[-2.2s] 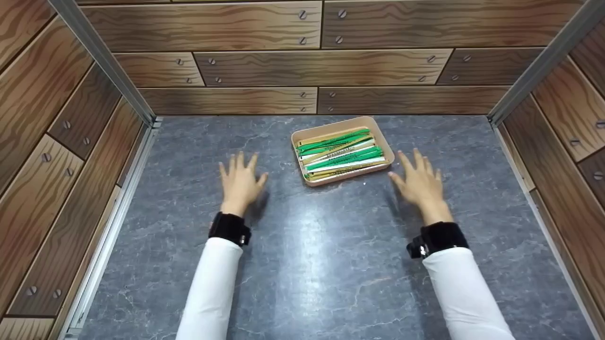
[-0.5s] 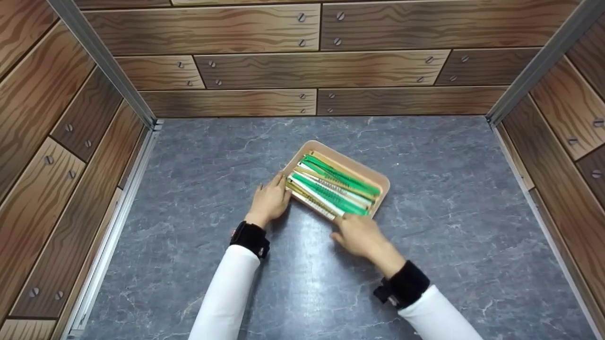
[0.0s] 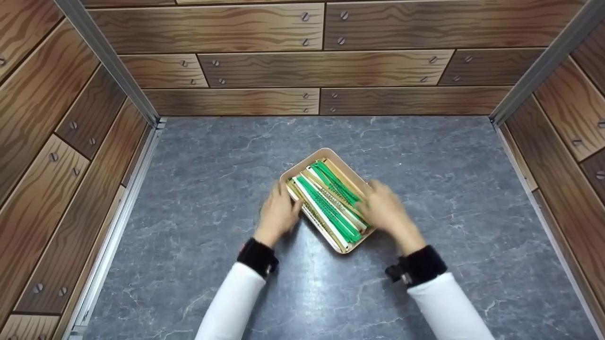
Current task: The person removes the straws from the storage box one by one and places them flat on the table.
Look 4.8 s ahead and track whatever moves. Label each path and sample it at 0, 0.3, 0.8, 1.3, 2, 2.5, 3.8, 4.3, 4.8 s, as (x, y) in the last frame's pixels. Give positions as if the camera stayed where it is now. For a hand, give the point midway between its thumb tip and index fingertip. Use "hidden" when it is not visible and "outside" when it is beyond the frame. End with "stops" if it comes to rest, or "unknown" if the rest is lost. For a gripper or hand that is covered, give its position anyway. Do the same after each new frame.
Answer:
yellow wrapped straw: (333, 199) (333, 199) (333, 199) (333, 199) (330, 198) (337, 199) (437, 196) (450, 200) (451, 201)
left hand: (302, 194) (314, 212) (309, 196) stops
right hand: (363, 199) (378, 194) (370, 209) (369, 212) (342, 209) (349, 207) (443, 210) (453, 212) (399, 209)

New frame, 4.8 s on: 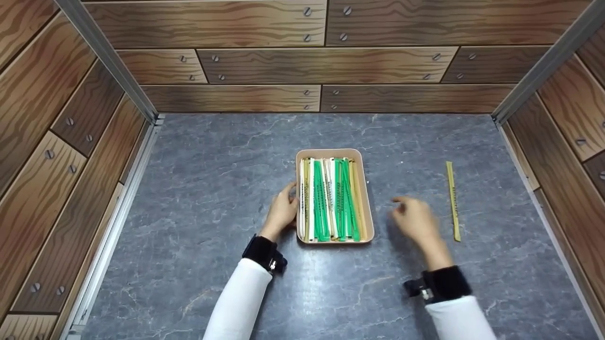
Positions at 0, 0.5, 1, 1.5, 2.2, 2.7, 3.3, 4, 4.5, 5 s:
green wrapped straw: (351, 199) (351, 199) (347, 200) (346, 199) (348, 194) (377, 190) (436, 194) (448, 201) stops
right hand: (400, 208) (354, 212) (354, 215) (354, 216) (359, 210) (388, 201) (441, 201) (453, 208) (409, 191) (349, 212)

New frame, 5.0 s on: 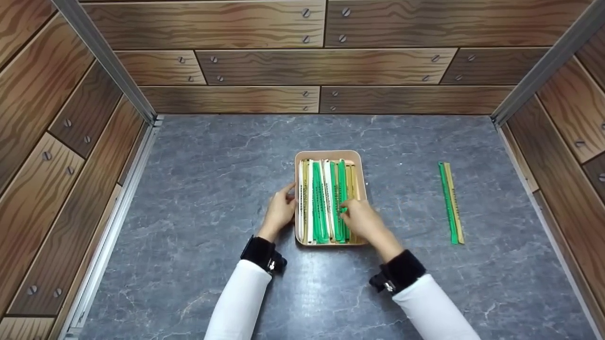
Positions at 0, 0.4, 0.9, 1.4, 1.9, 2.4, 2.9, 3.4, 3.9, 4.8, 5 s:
white wrapped straw: (329, 199) (329, 199) (332, 198) (339, 195) (382, 180) (429, 192) (437, 198) (445, 200) stops
right hand: (348, 214) (338, 215) (343, 212) (351, 208) (394, 196) (438, 205) (446, 213) (454, 214) (391, 199) (340, 211) (340, 212)

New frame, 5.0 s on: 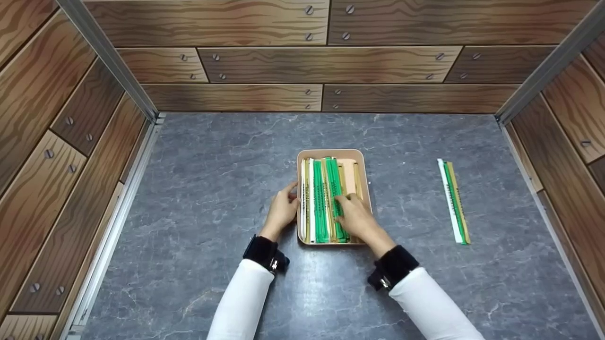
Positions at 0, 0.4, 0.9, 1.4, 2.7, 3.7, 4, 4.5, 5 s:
yellow wrapped straw: hidden (342, 200) (350, 199) (370, 191) (437, 198) (442, 200) stops
right hand: (342, 211) (348, 208) (361, 201) (380, 201) (442, 204) (367, 206) (345, 213) stops

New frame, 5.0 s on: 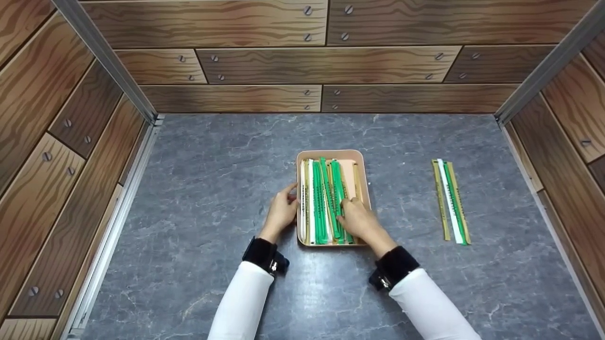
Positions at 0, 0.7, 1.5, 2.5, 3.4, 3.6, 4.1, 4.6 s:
green wrapped straw: (341, 200) (343, 199) (406, 191) (437, 199) stops
right hand: (347, 215) (352, 211) (415, 200) (443, 209) (347, 213) (339, 213) (336, 213) (346, 209)

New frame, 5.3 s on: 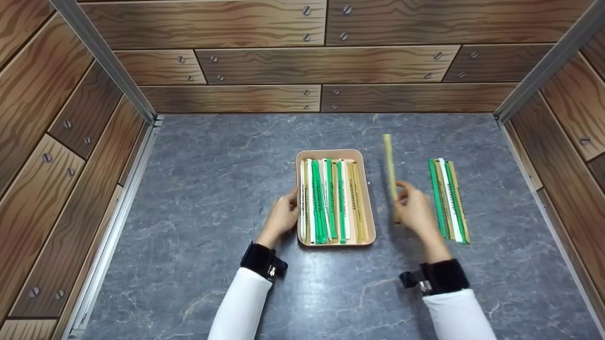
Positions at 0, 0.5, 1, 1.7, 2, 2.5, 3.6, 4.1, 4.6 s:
yellow wrapped straw: (391, 179) (439, 192) (443, 197) stops
green wrapped straw: (341, 201) (341, 201) (341, 201) (341, 201) (341, 201) (340, 202) (343, 201) (358, 195) (414, 187)
right hand: (403, 195) (444, 203) (450, 207) (379, 202) (350, 213) (344, 217) (345, 220) (362, 207) (420, 200)

